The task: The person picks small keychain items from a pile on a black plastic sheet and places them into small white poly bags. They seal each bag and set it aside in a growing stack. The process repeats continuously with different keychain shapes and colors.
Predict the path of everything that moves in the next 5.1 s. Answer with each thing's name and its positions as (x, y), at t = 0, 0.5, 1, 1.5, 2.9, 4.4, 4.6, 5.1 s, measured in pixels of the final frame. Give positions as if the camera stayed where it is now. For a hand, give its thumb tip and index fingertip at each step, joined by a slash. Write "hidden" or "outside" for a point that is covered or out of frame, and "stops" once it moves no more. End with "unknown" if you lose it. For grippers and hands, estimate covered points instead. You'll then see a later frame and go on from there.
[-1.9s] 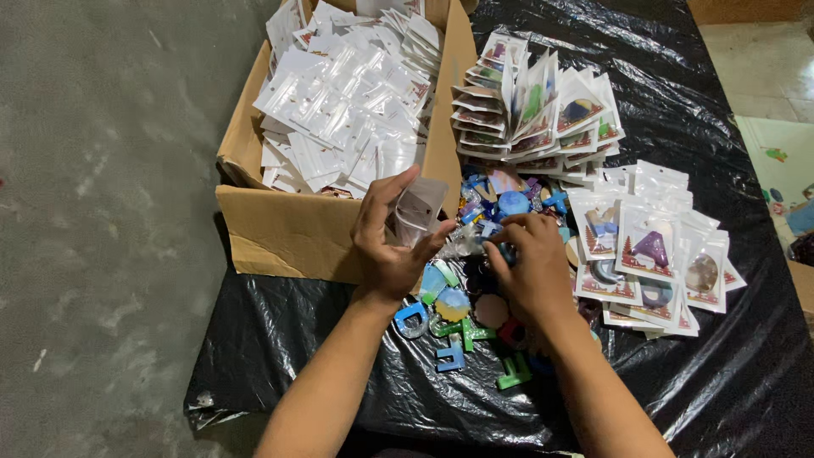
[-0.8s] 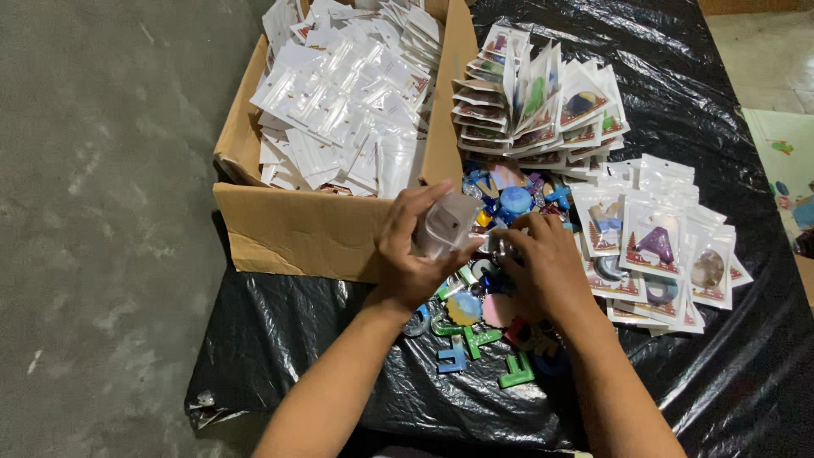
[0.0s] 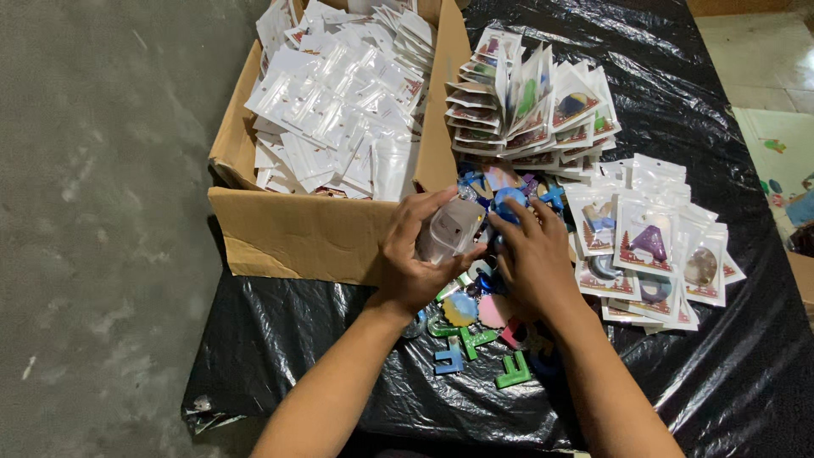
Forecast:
white poly bag: (452, 229) (479, 247) (504, 257) (499, 254) (510, 245) (499, 260) (498, 261) (491, 261)
blue letter T keychain: hidden (512, 224) (546, 234) (507, 251) (492, 260) hidden hidden (486, 280)
left hand: (489, 249)/(453, 191) (506, 271)/(484, 205) (516, 283)/(504, 228) (501, 272)/(502, 219) (502, 268)/(502, 208) (488, 234)/(483, 244) (477, 234)/(484, 236) (457, 239)/(463, 225)
right hand: (503, 249)/(490, 218) (512, 225)/(514, 219) (565, 211)/(565, 204) (510, 237)/(522, 231) (493, 254)/(498, 257) (497, 235)/(489, 238) (509, 237)/(490, 242) (505, 243)/(488, 227)

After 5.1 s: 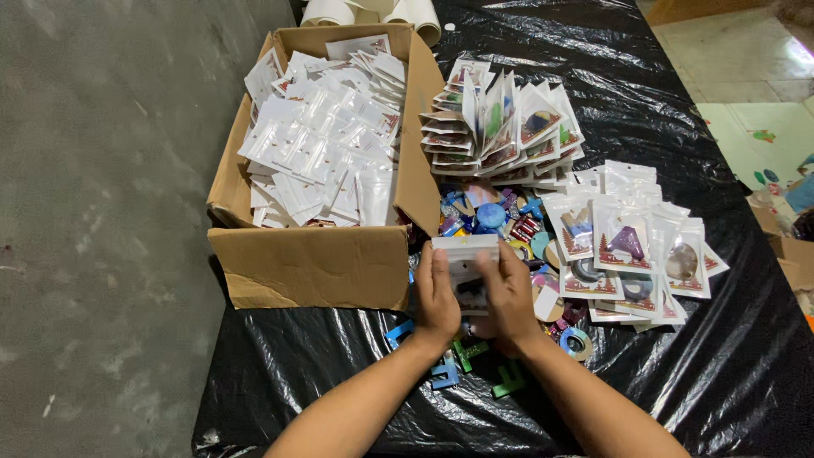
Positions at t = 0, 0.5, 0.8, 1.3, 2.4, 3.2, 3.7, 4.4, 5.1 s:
white poly bag: (467, 272) (604, 215) (614, 239) stops
blue letter T keychain: (469, 291) (598, 230) (614, 244) hidden (619, 250) stops
white poly bag: hidden hidden hidden (268, 145) (451, 245) (491, 261) (480, 258) (454, 245) (482, 263)
yellow and blue keychain: hidden hidden hidden hidden hidden hidden hidden (501, 263) (514, 247)
left hand: (440, 256)/(446, 242) (444, 272)/(457, 252) (361, 240)/(365, 229) (308, 172)/(275, 157) (439, 225)/(448, 209) (488, 290)/(486, 218) (479, 282)/(479, 219) (486, 270)/(452, 199) (484, 291)/(483, 219)
right hand: (482, 254)/(466, 241) (612, 227)/(659, 176) (630, 244)/(651, 212) (608, 219)/(619, 194) (537, 231)/(527, 209) (498, 250)/(497, 254) (500, 250)/(500, 245) (511, 263)/(507, 256) (526, 249)/(523, 238)

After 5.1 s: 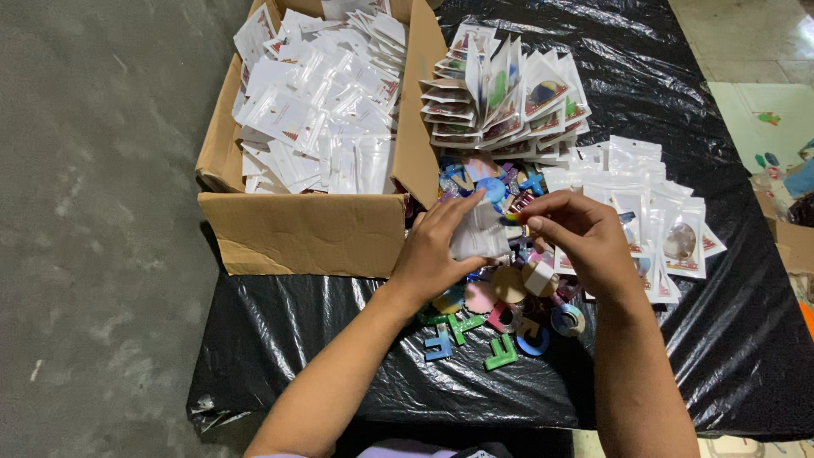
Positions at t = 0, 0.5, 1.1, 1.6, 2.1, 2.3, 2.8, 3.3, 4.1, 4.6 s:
white poly bag: (481, 234) (486, 236) (483, 237) (476, 254) (479, 247) (480, 248) (474, 248) (474, 250) (482, 212) (607, 170)
yellow and blue keychain: (514, 219) (494, 222) (478, 254) (467, 278) (482, 268) (485, 266) (476, 267) (478, 269) (489, 233) (608, 184)
left hand: (482, 263)/(483, 189) (489, 265)/(487, 188) (483, 260)/(486, 190) (490, 254)/(468, 199) (476, 222)/(473, 212) (474, 224)/(470, 215) (471, 216)/(471, 224) (444, 216)/(460, 230) (426, 206)/(439, 196) (440, 210)/(469, 219)
right hand: (526, 220)/(524, 210) (502, 224)/(518, 197) (490, 230)/(505, 199) (487, 233)/(491, 192) (486, 220)/(525, 179) (490, 213)/(485, 213) (481, 212)/(474, 220) (504, 210)/(475, 220) (489, 235)/(514, 178) (595, 194)/(612, 175)

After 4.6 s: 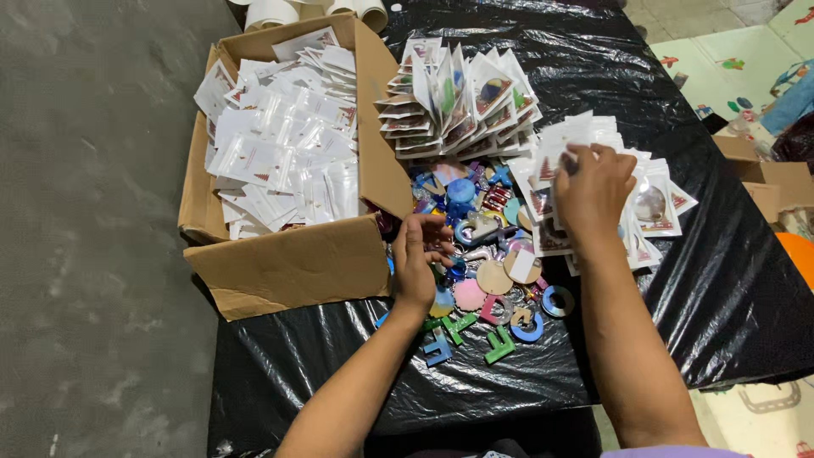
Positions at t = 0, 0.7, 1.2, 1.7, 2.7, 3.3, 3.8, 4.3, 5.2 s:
white poly bag: (563, 150) (513, 169) stops
yellow and blue keychain: (568, 163) (520, 173) stops
white poly bag: hidden hidden (286, 153) (409, 261) (451, 246) (438, 248) (441, 240) (450, 238) (378, 217)
left hand: (409, 220)/(441, 223) (295, 186)/(282, 176) (245, 172)/(247, 159) (399, 206)/(400, 201) (463, 265)/(444, 209) (456, 265)/(440, 207) (458, 263)/(425, 192) (456, 268)/(451, 217) (402, 235)/(359, 184)
right hand: (559, 175)/(571, 154) (549, 184)/(538, 163) (547, 188)/(534, 171) (501, 200)/(483, 182) (459, 238)/(462, 235) (451, 250)/(436, 251) (451, 235)/(450, 254) (439, 256)/(427, 259) (456, 274)/(461, 257)

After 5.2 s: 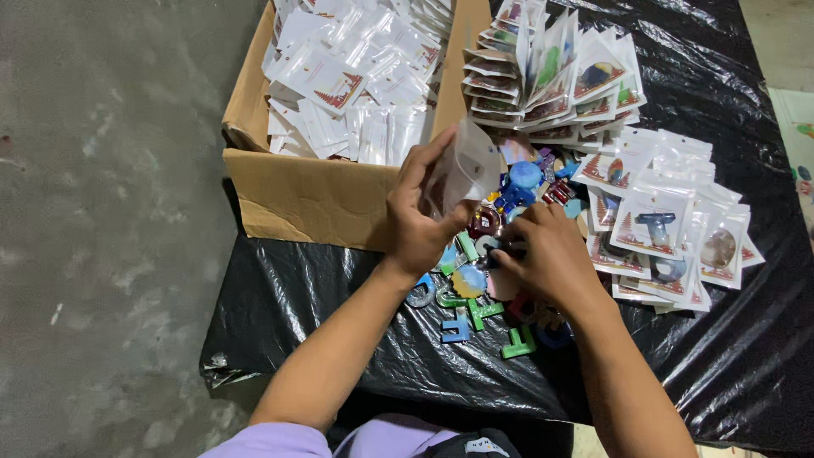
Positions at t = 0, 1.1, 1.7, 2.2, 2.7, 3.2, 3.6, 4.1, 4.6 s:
white poly bag: (460, 172) (523, 217) (521, 216) (525, 220) (527, 220) (525, 217) (522, 217) (532, 225) (509, 237)
teal keychain: (506, 244) (562, 207) (559, 206) (543, 216) (534, 215) (519, 222) (508, 236) (518, 244) (511, 252)
left hand: (482, 199)/(452, 129) (519, 245)/(511, 178) (523, 242)/(508, 178) (524, 245)/(518, 182) (530, 248)/(517, 179) (524, 242)/(511, 174) (514, 247)/(516, 179) (529, 238)/(506, 178) (502, 209)/(501, 203)
right hand: (497, 256)/(507, 241) (584, 190)/(574, 197) (577, 189)/(575, 196) (554, 201)/(551, 207) (553, 197)/(554, 201) (565, 194)/(540, 206) (528, 215)/(529, 231) (535, 211)/(571, 164) (517, 204)/(508, 211)

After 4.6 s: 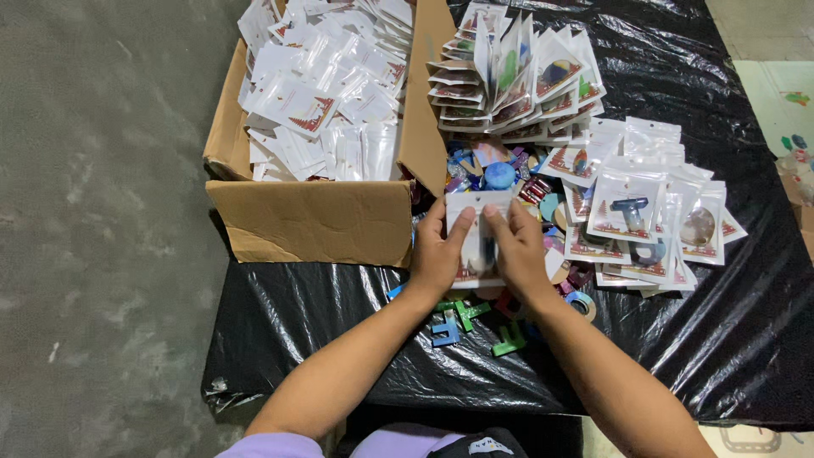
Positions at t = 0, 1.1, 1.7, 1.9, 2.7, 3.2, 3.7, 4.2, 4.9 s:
white poly bag: (478, 238) (471, 243) (493, 201) (674, 127) (614, 147) (617, 157) stops
teal keychain: (487, 252) (482, 256) (506, 210) (676, 148) hidden hidden hidden hidden (622, 165)
white poly bag: hidden hidden hidden hidden hidden hidden (265, 83) (302, 44) (496, 225)
left hand: (473, 212)/(474, 206) (447, 208)/(465, 219) (421, 213)/(447, 201) (437, 220)/(459, 208) (445, 234)/(465, 220) (267, 122)/(258, 114) (280, 107)/(220, 93) (286, 61)/(276, 57) (497, 261)/(488, 186)
right hand: (487, 206)/(479, 213) (497, 202)/(473, 211) (509, 226)/(525, 164) (670, 160)/(702, 143) (612, 174)/(621, 129) (535, 179)/(530, 152) (559, 188)/(550, 163) (566, 182)/(556, 162) (503, 221)/(503, 219)

